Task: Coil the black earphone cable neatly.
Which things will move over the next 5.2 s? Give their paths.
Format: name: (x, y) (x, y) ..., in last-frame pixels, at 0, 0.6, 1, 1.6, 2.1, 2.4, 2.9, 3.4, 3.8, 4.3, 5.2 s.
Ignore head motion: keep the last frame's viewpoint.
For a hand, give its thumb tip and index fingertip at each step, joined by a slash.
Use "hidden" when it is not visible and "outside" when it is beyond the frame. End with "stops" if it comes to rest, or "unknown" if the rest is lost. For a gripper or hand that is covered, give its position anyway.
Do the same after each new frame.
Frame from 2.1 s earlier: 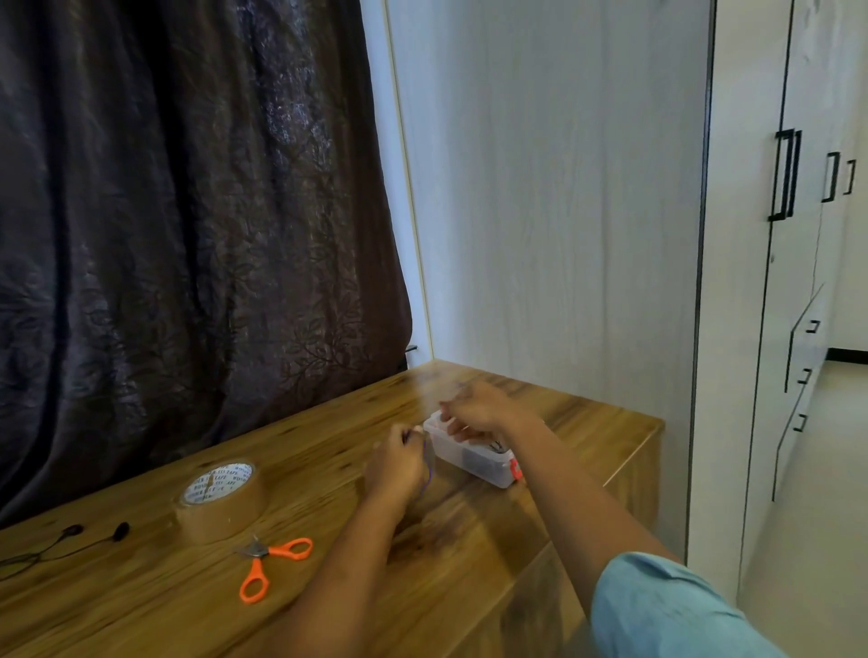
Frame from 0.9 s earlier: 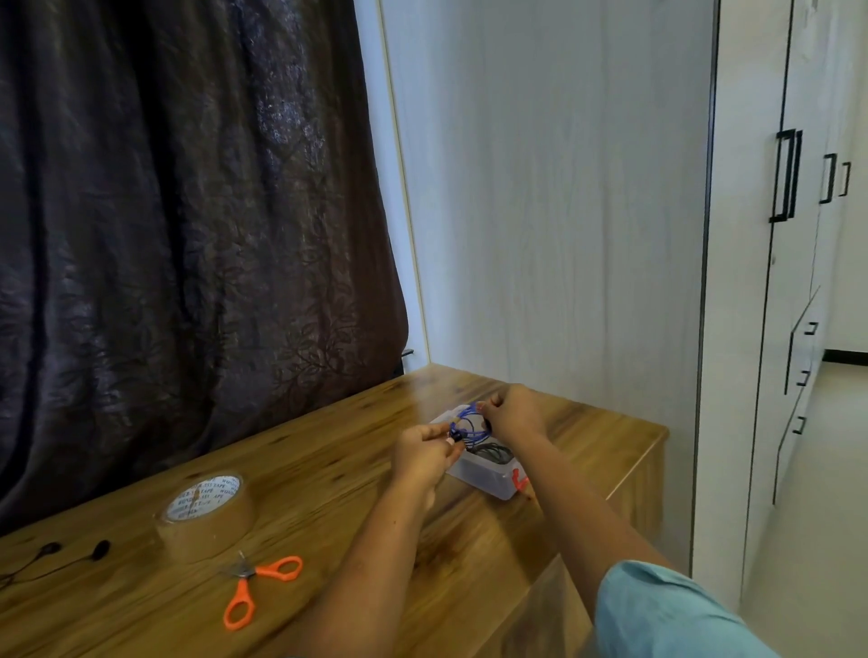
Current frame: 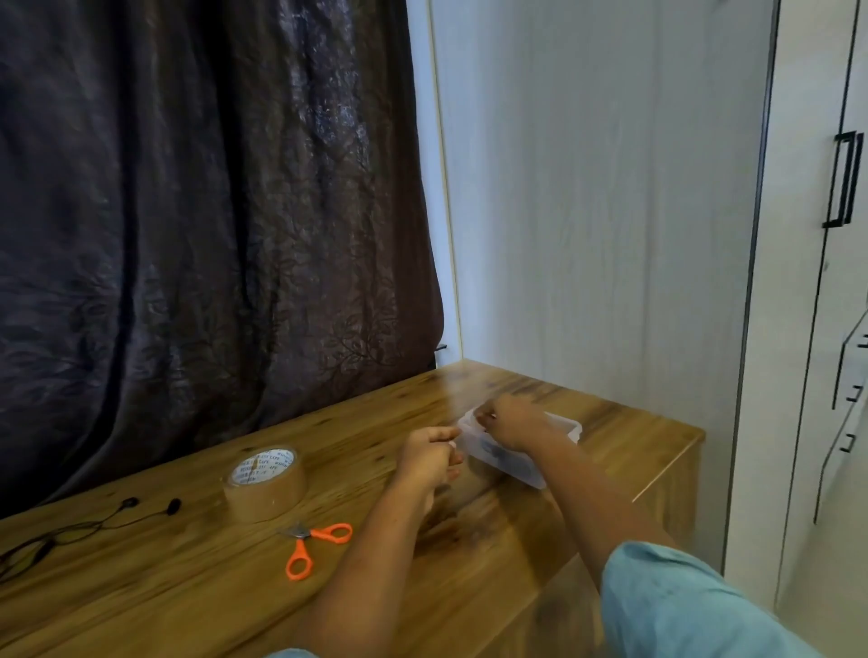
black earphone cable: (52, 540) (52, 540) (52, 540) (52, 540) outside outside outside outside outside outside outside
left hand: (447, 449)/(462, 434) (223, 480)/(240, 456) (7, 589)/(22, 559) (33, 588)/(8, 568) (24, 579)/(17, 565) (39, 574)/(28, 568) outside outside outside outside outside
right hand: (485, 427)/(486, 420) (241, 482)/(237, 454) (136, 558)/(139, 528) (97, 549)/(110, 521) (100, 545)/(94, 547) (131, 477)/(120, 483) (149, 470)/(149, 469) (89, 502)/(107, 481) (11, 570)/(19, 564) (137, 469)/(141, 467) (146, 435)/(163, 425)

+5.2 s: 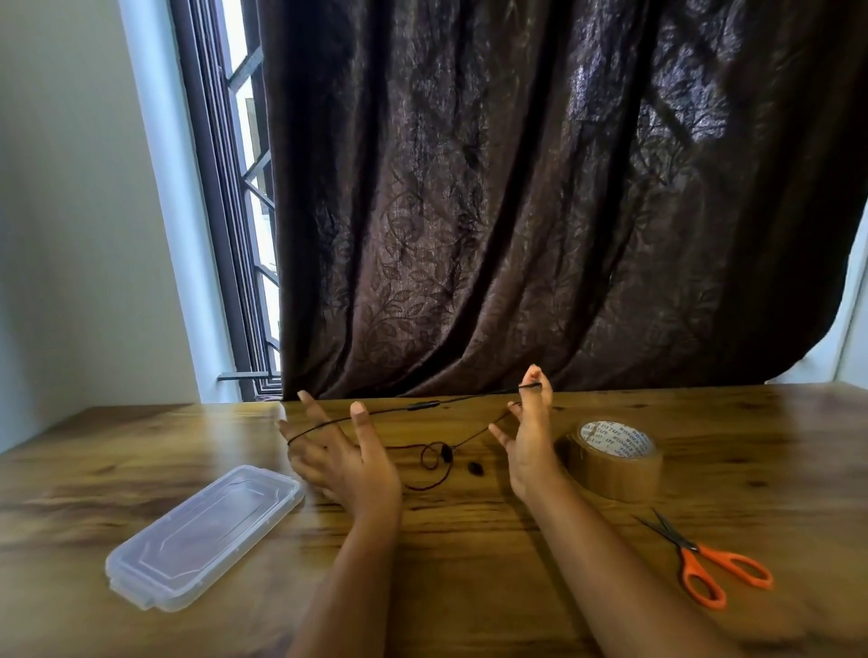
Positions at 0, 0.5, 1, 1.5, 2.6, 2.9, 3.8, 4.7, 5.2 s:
black earphone cable: (425, 437) (486, 512) (471, 505) (464, 491) (363, 481) (453, 492) (428, 480) (422, 461) (465, 482)
left hand: (352, 403)/(302, 390) (486, 468)/(469, 486) (442, 433)/(448, 400) (447, 422)/(455, 429) (434, 421)/(440, 420) (452, 423)/(457, 425) (312, 424)/(316, 425) (357, 398)/(378, 409) (478, 433)/(488, 457)
right hand: (530, 369)/(527, 363) (525, 360)/(466, 368) (412, 425)/(412, 432) (457, 386)/(449, 399) (444, 424)/(427, 395) (476, 411)/(465, 412) (501, 419)/(502, 427) (482, 418)/(482, 420) (512, 403)/(508, 408)

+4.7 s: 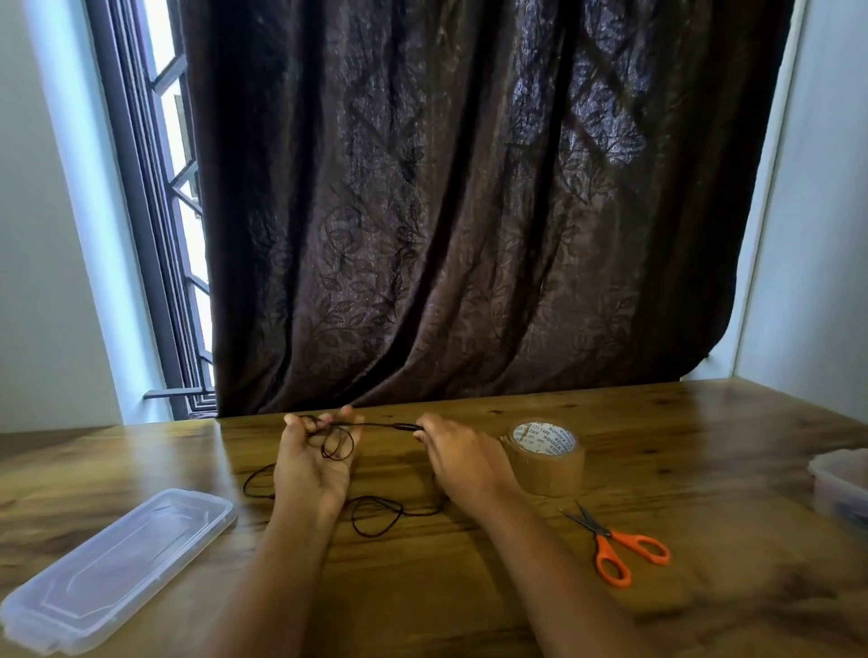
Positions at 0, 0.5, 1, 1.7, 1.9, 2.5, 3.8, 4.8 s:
black earphone cable: (359, 472) (401, 489) (341, 452) (358, 466) (346, 464) (393, 467) (408, 491) (411, 501)
left hand: (292, 412)/(313, 422) (414, 441)/(424, 464) (290, 411)/(301, 418) (330, 398)/(349, 383) (307, 402)/(332, 395) (420, 433)/(411, 429) (404, 426)/(423, 463) (380, 436)/(396, 428)
right hand: (417, 426)/(419, 428) (446, 410)/(443, 415) (453, 422)/(450, 419) (452, 445)/(439, 437) (455, 434)/(443, 430) (426, 427)/(429, 431) (466, 412)/(440, 393) (455, 425)/(440, 415)

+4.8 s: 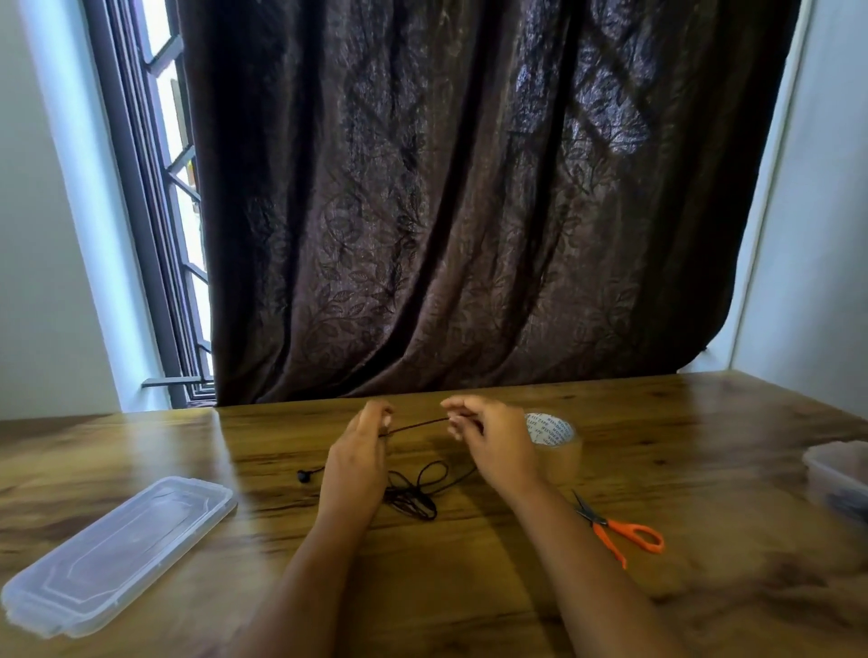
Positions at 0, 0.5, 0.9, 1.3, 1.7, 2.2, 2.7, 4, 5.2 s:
black earphone cable: (411, 488) (422, 500) (392, 508) (458, 496) (399, 485) (441, 503) (426, 487) (371, 446) (367, 431)
left hand: (381, 425)/(396, 417) (389, 421)/(408, 426) (338, 422)/(330, 405) (441, 433)/(453, 453) (378, 403)/(402, 395) (404, 426)/(419, 443) (404, 397)/(436, 393) (352, 395)/(360, 375) (346, 389)/(349, 371)
right hand: (455, 414)/(440, 404) (443, 420)/(441, 423) (382, 462)/(391, 470) (476, 402)/(468, 395) (413, 459)/(407, 458) (413, 435)/(419, 434) (429, 430)/(422, 433) (390, 462)/(398, 468) (400, 472)/(392, 470)

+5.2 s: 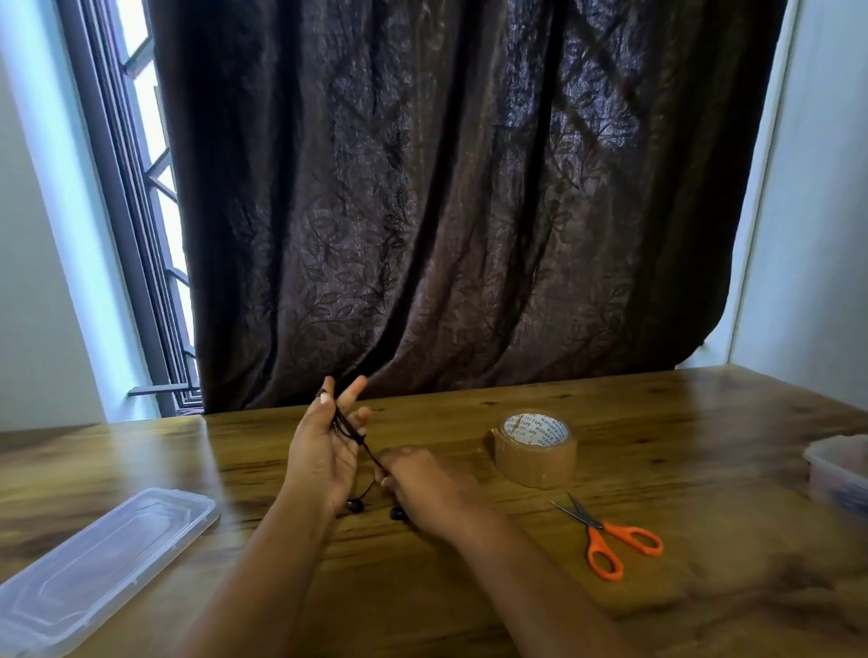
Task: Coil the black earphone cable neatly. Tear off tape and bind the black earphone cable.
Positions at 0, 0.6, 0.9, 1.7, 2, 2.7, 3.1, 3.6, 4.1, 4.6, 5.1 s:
black earphone cable: (353, 437) (408, 465) (404, 440) (343, 430) (386, 451) (411, 453) (408, 441) (412, 447) (427, 472) (426, 484) (436, 484)
left hand: (329, 393)/(334, 375) (410, 437)/(429, 465) (395, 417)/(432, 428) (324, 400)/(336, 385) (385, 412)/(407, 432) (400, 413)/(423, 431) (393, 409)/(425, 405) (403, 423)/(428, 433) (409, 450)/(414, 463) (413, 460)/(409, 467) (427, 438)/(436, 441)
right hand: (387, 478)/(380, 476) (429, 406)/(429, 411) (434, 409)/(428, 417) (386, 465)/(389, 480) (394, 445)/(391, 452) (430, 423)/(404, 422) (415, 417)/(395, 429) (423, 429)/(424, 454) (430, 452)/(436, 458) (438, 452)/(438, 458) (494, 408)/(503, 392)

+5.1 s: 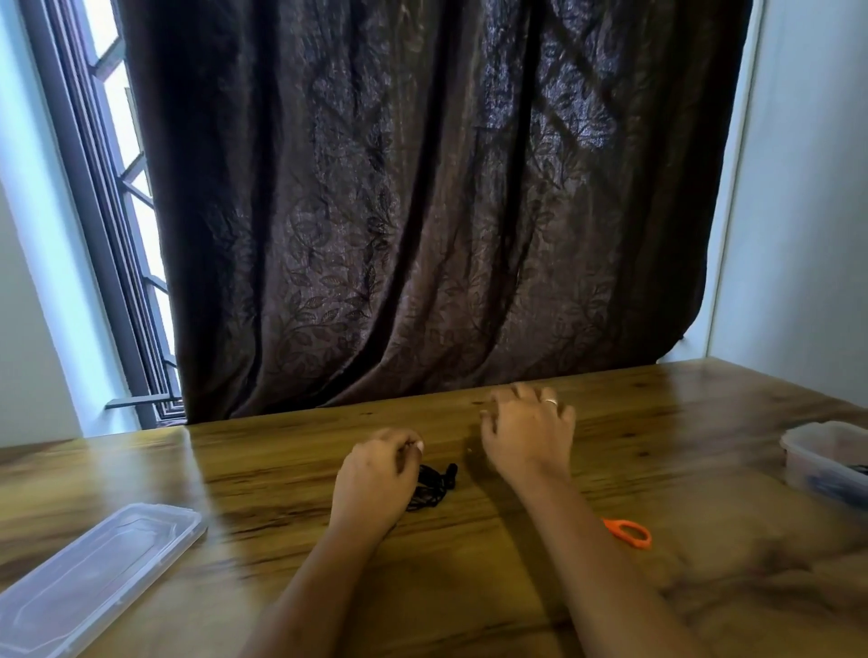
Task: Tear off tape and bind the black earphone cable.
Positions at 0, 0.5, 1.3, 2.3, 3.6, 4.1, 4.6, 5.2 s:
roll of brown packing tape: (519, 444) (513, 442) (448, 426) (432, 427) (467, 410) (484, 431) (499, 440) (499, 440)
small piece of brown tape: hidden hidden hidden hidden (439, 434) (415, 431) (391, 447) (407, 454)
left hand: (418, 440)/(426, 443) (454, 449)/(458, 425) (417, 425)/(412, 386) (395, 415)/(407, 413) (420, 428)/(434, 434) (413, 417)/(415, 424) (381, 442)/(381, 435) (388, 451)/(394, 449)
right hand: (484, 407)/(492, 391) (474, 467)/(509, 411) (433, 449)/(459, 439) (420, 446)/(445, 440) (443, 429)/(468, 427) (458, 435)/(483, 423) (406, 415)/(411, 417) (421, 428)/(407, 427)

